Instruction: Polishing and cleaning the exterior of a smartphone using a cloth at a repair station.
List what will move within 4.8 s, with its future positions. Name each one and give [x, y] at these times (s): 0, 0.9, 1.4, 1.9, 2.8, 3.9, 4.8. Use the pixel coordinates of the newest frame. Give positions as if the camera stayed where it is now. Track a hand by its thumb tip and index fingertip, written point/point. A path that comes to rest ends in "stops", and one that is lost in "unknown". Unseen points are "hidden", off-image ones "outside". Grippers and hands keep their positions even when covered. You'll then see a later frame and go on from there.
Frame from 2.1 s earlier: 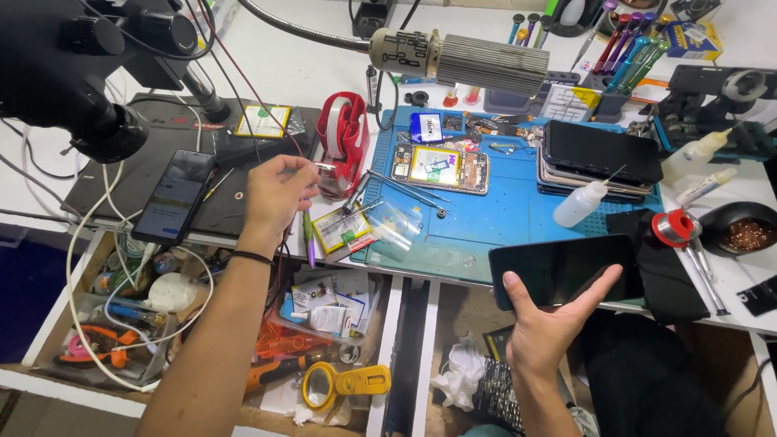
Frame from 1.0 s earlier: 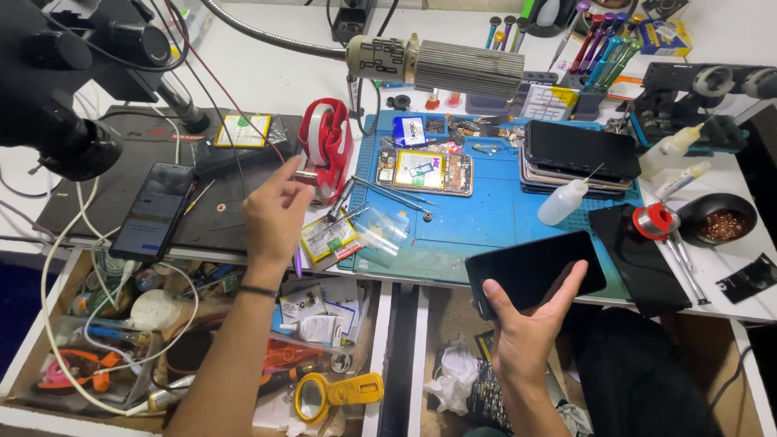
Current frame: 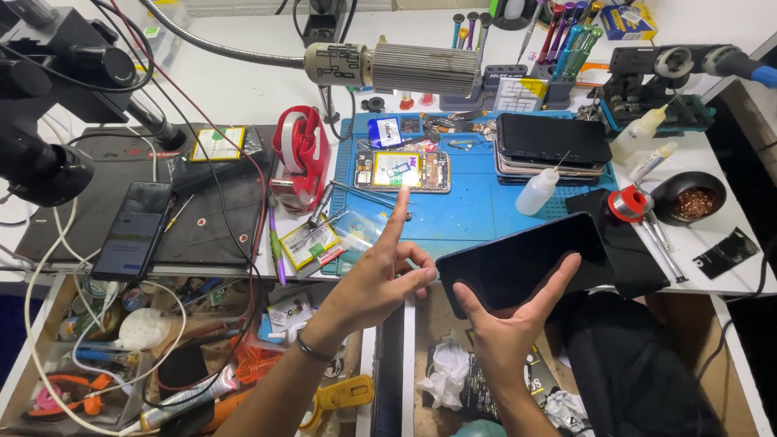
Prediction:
small piece of clear tape: [435, 272] [437, 267] [439, 259] [438, 262] [448, 266] stops
left hand: [434, 275]/[404, 186] [442, 273]/[391, 186] [446, 258]/[388, 192] [424, 237]/[388, 210] [441, 266]/[445, 270] [452, 260]/[445, 269] [453, 263]/[441, 270]
right hand: [458, 284]/[575, 256] [459, 286]/[574, 259] [455, 283]/[570, 254] [460, 279]/[571, 250] [473, 274]/[583, 252] [471, 273]/[584, 252] [466, 278]/[582, 255]

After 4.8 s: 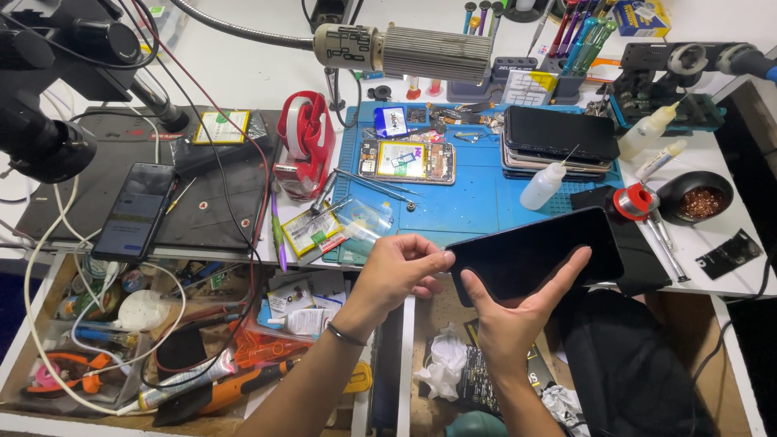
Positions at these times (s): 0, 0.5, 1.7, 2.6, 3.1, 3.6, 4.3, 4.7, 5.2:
black smartphone with blue edges: [534, 255] [527, 254] [512, 262] [449, 284] [495, 264] [492, 264] [511, 249] [535, 254] [542, 256]
small piece of clear tape: [450, 257] [451, 256] [453, 267] hidden hidden hidden [448, 251] [490, 234] [501, 238]
left hand: [454, 255]/[441, 262] [448, 254]/[443, 262] [448, 269]/[446, 271] [424, 279]/[414, 273] [416, 284]/[408, 271] [437, 286]/[437, 268] [392, 225]/[377, 197] [284, 151]/[283, 169] [285, 159]/[284, 167]
right hand: [467, 270]/[585, 251] [469, 267]/[583, 244] [477, 279]/[558, 241] [466, 307]/[454, 247] [439, 301]/[538, 235] [441, 296]/[535, 235] [482, 272]/[560, 232] [516, 263]/[580, 247] [528, 264]/[591, 254]

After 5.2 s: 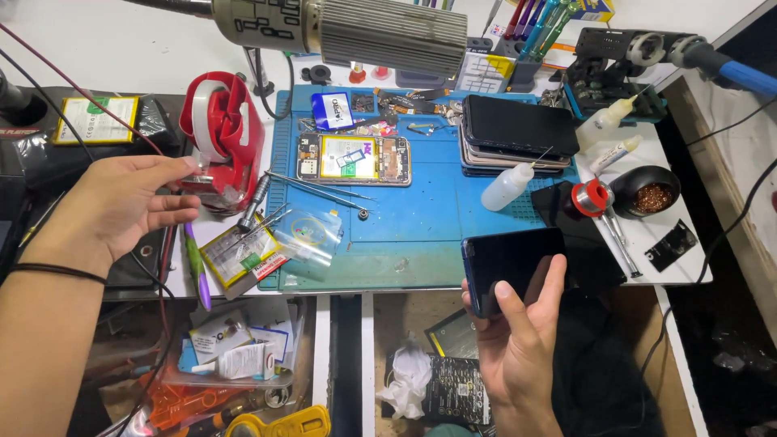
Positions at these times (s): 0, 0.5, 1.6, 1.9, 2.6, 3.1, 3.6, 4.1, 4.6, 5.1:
black smartphone with blue edges: [514, 268] [514, 266] [525, 262] [525, 262] [524, 264] [520, 262] [515, 264] [523, 266] [551, 276] [558, 280]
small piece of clear tape: [469, 249] [468, 254] [464, 251] [464, 248] [462, 254] [459, 252] [453, 255] stops
small piece of clear tape: [198, 166] [199, 164] [198, 175] [201, 178] [193, 179] [197, 181] [208, 183] [343, 276] [462, 313] [462, 308]
left hand: [195, 162]/[195, 172] [199, 162]/[202, 170] [191, 171]/[190, 175] [192, 180]/[192, 177] [184, 174]/[179, 188] [198, 184]/[193, 176] [202, 187]/[209, 171] [345, 281]/[284, 193] [457, 317]/[417, 222] [459, 308]/[405, 209]
right hand: [503, 283]/[561, 261] [503, 285]/[562, 258] [498, 287]/[575, 248] [498, 285]/[573, 247] [499, 288]/[572, 250] [496, 286]/[570, 248] [490, 288]/[564, 251] [493, 284]/[578, 257] [492, 291]/[608, 277] [490, 295]/[614, 291]

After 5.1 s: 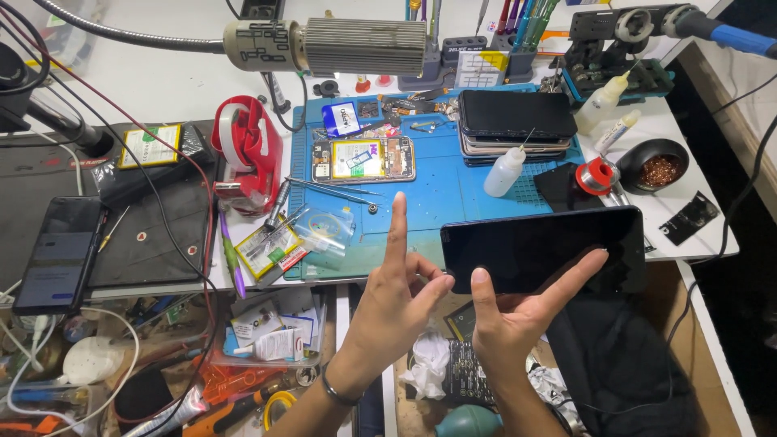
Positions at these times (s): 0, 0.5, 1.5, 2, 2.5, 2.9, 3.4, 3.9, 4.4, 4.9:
black smartphone with blue edges: [543, 250] [532, 247] [528, 245] [536, 242] [543, 241] [540, 243] [537, 243] [537, 243] [534, 243] [528, 242]
small piece of clear tape: [446, 235] [442, 235] [450, 234] [454, 229] [462, 227] [453, 230] [448, 232] [449, 232] [449, 233] [459, 227]
left hand: [449, 280]/[394, 194] [452, 280]/[383, 190] [445, 278]/[452, 281] [446, 275]/[450, 283] [441, 275]/[440, 287] [458, 277]/[453, 285] [460, 278]/[447, 285] [457, 273]/[447, 284] [456, 276]/[448, 283] [459, 277]/[450, 291]
right hand: [480, 268]/[598, 257] [477, 265]/[588, 246] [484, 263]/[581, 237] [486, 258]/[590, 240] [493, 256]/[596, 240] [485, 259]/[595, 242] [481, 261]/[591, 243] [480, 259]/[591, 242] [481, 261]/[589, 241] [485, 259]/[585, 233]

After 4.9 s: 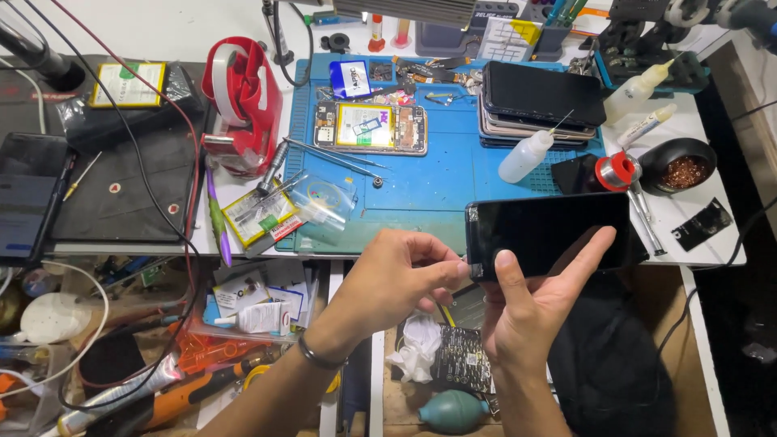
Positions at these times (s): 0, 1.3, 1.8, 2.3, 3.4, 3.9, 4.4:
black smartphone with blue edges: [546, 235] [527, 239] [524, 243] [516, 245] [508, 244] [526, 247] [529, 247]
small piece of clear tape: [472, 212] [463, 216] [462, 220] [458, 226] [452, 223] [442, 225] [474, 221]
small piece of clear tape: [476, 269] [468, 273] [466, 279] [465, 287] [461, 281] [448, 285] [478, 279]
left hand: [469, 267]/[457, 281] [461, 268]/[452, 284] [457, 276]/[452, 287] [457, 285]/[454, 295] [426, 280]/[426, 272] [450, 281]/[432, 261] [449, 299]/[430, 273]
right hand: [499, 250]/[607, 232] [484, 252]/[580, 229] [490, 259]/[579, 232] [489, 265]/[571, 233] [483, 262]/[561, 228] [471, 267]/[589, 244] [502, 262]/[581, 242]

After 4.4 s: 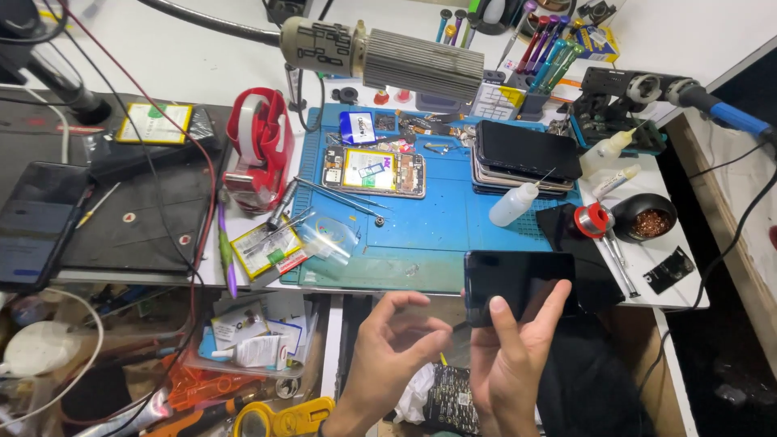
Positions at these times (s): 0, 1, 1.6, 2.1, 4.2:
black smartphone with blue edges: [520, 286] [523, 287] [488, 290] [451, 300] [496, 284]
small piece of clear tape: [470, 261] [496, 266] [448, 278] [408, 298] hidden
small piece of clear tape: [474, 316] [497, 316] [454, 328] hidden hidden
left hand: [449, 334]/[430, 309] [433, 357]/[434, 351] [409, 324]/[421, 299] [402, 321]/[406, 314] [400, 327]/[397, 312]
right hand: [497, 300]/[566, 284] [513, 292]/[565, 290] [468, 305]/[533, 279] [423, 320]/[497, 284] [472, 301]/[550, 277]

